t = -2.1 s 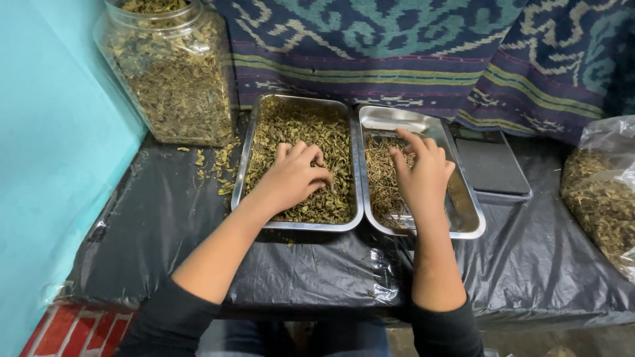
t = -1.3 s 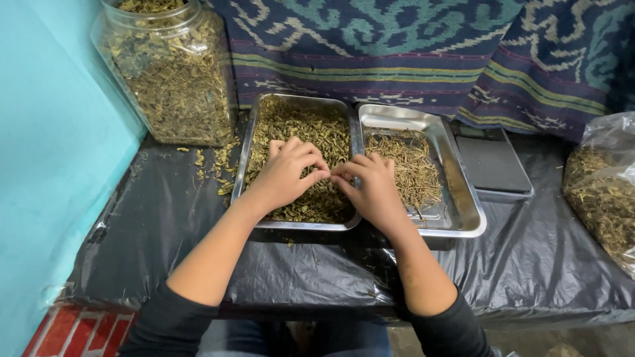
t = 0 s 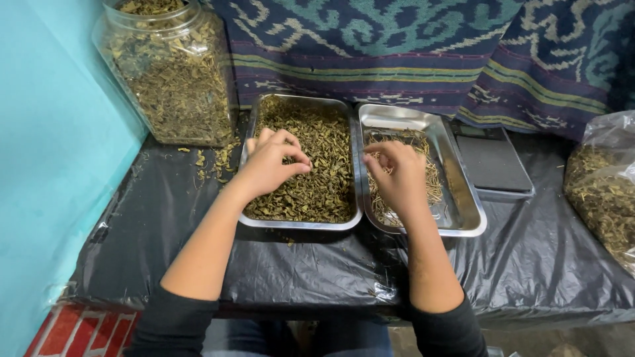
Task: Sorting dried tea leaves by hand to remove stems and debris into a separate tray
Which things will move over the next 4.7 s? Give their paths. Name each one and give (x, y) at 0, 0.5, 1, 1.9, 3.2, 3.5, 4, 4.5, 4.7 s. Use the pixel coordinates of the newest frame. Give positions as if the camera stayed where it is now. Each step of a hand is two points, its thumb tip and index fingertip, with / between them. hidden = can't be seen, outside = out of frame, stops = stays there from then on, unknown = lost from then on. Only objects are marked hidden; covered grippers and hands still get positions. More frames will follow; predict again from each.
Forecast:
thin dried tea stem: (311, 166) (338, 173) hidden hidden hidden hidden hidden hidden hidden
left hand: (306, 168)/(305, 169) (325, 175)/(322, 171) (296, 175)/(308, 177) (297, 150)/(301, 149) (293, 162)/(291, 162) (303, 190)/(301, 186) (288, 156)/(290, 156) (293, 166)/(291, 167) (299, 161)/(298, 161)
right hand: (365, 159)/(365, 153) (339, 172)/(343, 171) (390, 153)/(392, 151) (381, 155)/(382, 150) (399, 154)/(406, 153) (393, 152)/(393, 143) (383, 154)/(386, 143) (380, 155)/(381, 144) (378, 156)/(380, 145)

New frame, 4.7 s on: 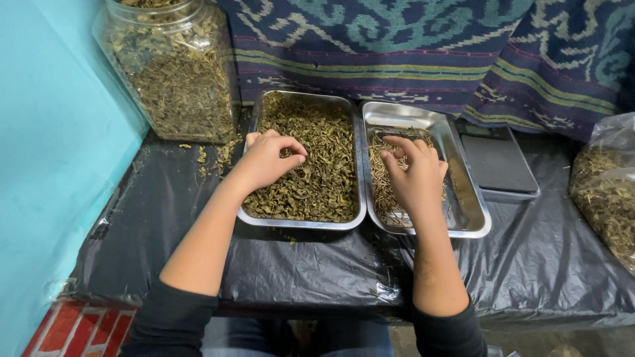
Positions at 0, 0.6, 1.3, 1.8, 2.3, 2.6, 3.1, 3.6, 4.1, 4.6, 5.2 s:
thin dried tea stem: hidden hidden hidden hidden hidden hidden hidden (332, 174) (359, 163) hidden hidden
left hand: (302, 158)/(301, 158) (301, 202)/(302, 194) (299, 218)/(311, 191) (289, 160)/(303, 150) (309, 188)/(308, 185) (297, 162)/(302, 160) (318, 205)/(313, 204) (329, 173)/(321, 178) (332, 160)/(335, 165) (324, 186)/(328, 185) (334, 180)/(332, 175)
right hand: (382, 154)/(384, 143) (379, 156)/(381, 144) (377, 157)/(379, 145) (378, 156)/(380, 144) (375, 158)/(377, 146) (375, 157)/(378, 146) (373, 159)/(375, 147) (339, 182)/(337, 170) (358, 161)/(357, 161) (408, 163)/(410, 142) (344, 177)/(345, 169)

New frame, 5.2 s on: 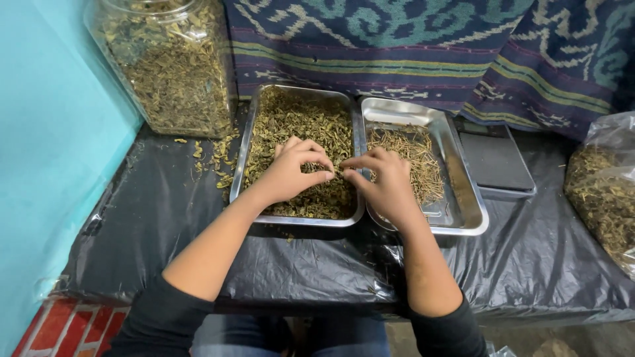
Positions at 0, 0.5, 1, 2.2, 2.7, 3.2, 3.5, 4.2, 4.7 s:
thin dried tea stem: (335, 174) (340, 168) (415, 146) hidden hidden hidden hidden hidden hidden
thin dried tea stem: hidden hidden hidden (335, 169) (379, 155) hidden hidden hidden hidden
thin dried tea stem: hidden hidden hidden hidden hidden hidden (323, 172) (329, 169) (353, 164)
left hand: (333, 178)/(331, 173) (333, 170)/(335, 167) (302, 156)/(320, 150) (334, 172)/(331, 167) (320, 165)/(321, 159) (313, 178)/(309, 178) (318, 172)/(319, 174) (324, 172)/(324, 170) (317, 166)/(323, 168)
right hand: (343, 174)/(344, 167) (343, 175)/(342, 174) (408, 151)/(420, 146) (335, 172)/(333, 170) (376, 158)/(379, 159) (383, 155)/(396, 151) (370, 158)/(373, 153) (353, 170)/(351, 161) (351, 166)/(355, 169)

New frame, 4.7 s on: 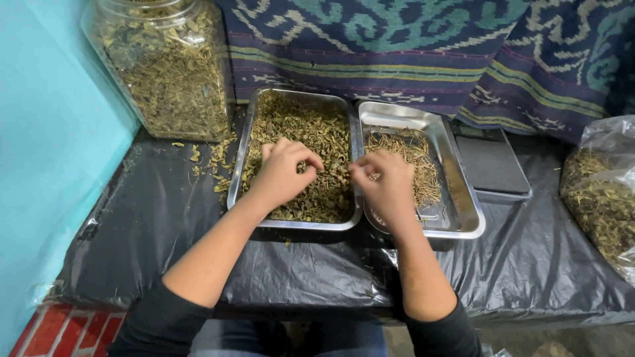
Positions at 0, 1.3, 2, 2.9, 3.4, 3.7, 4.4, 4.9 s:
thin dried tea stem: hidden hidden (329, 177) (383, 158) hidden hidden hidden hidden
left hand: (315, 169)/(320, 171) (316, 175)/(314, 174) (331, 180)/(322, 174) (315, 181)/(320, 179) (319, 174)/(318, 178) (305, 175)/(315, 176) (295, 148)/(307, 145) (308, 158)/(318, 141)
right hand: (349, 169)/(353, 171) (362, 166)/(368, 154) (330, 177)/(331, 175) (382, 161)/(382, 164) (398, 160)/(402, 156) (372, 166)/(372, 159) stops

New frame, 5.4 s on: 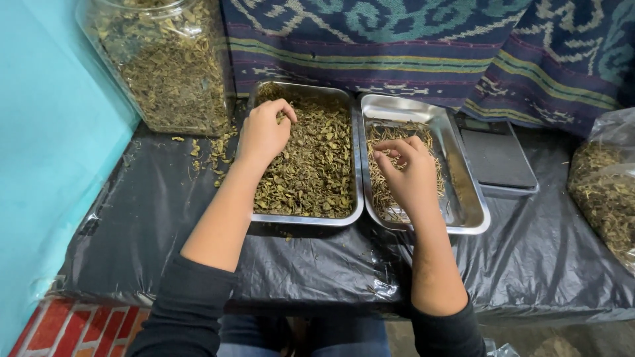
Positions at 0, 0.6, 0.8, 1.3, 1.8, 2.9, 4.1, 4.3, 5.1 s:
left hand: (288, 121)/(297, 124) (312, 127)/(312, 131) (312, 149)/(315, 148) (296, 126)/(296, 118) (286, 103)/(296, 97) (338, 170)/(328, 170) (335, 165)/(334, 165) (340, 167)/(341, 164) (327, 184)/(318, 185)
right hand: (376, 156)/(376, 151) (377, 156)/(376, 150) (375, 157)/(374, 150) (377, 157)/(374, 150) (375, 157)/(375, 150) (340, 173)/(342, 171) (337, 176)/(334, 167) (338, 175)/(335, 170) (385, 155)/(386, 147)

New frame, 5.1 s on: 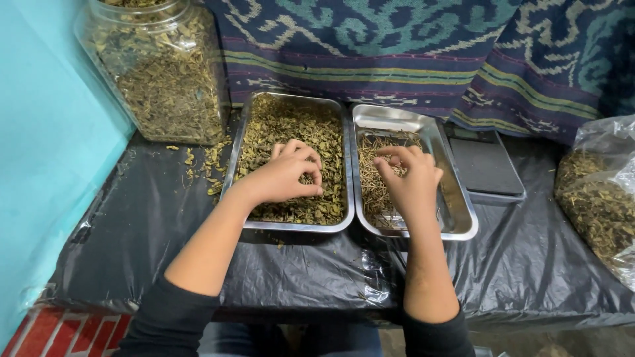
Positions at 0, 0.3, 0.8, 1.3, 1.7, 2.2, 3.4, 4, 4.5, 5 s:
thin dried tea stem: (321, 189) (328, 182) (343, 174) (386, 163) hidden hidden hidden hidden hidden hidden
thin dried tea stem: hidden hidden hidden hidden hidden hidden hidden (322, 178) (356, 167) hidden
left hand: (320, 192)/(311, 193) (324, 183)/(317, 179) (341, 181)/(345, 173) (305, 182)/(294, 185) (308, 190)/(301, 184) (313, 176)/(304, 178) (308, 187)/(302, 192) (320, 180)/(314, 180) (332, 166)/(330, 167) (269, 176)/(263, 166)
right hand: (377, 163)/(378, 156) (341, 184)/(339, 174) (336, 177)/(332, 164) (388, 165)/(390, 166) (392, 167)/(396, 164) (382, 164)/(387, 158) (385, 164)/(387, 150) (343, 177)/(343, 166) (352, 170)/(356, 172) (378, 169)/(384, 172)

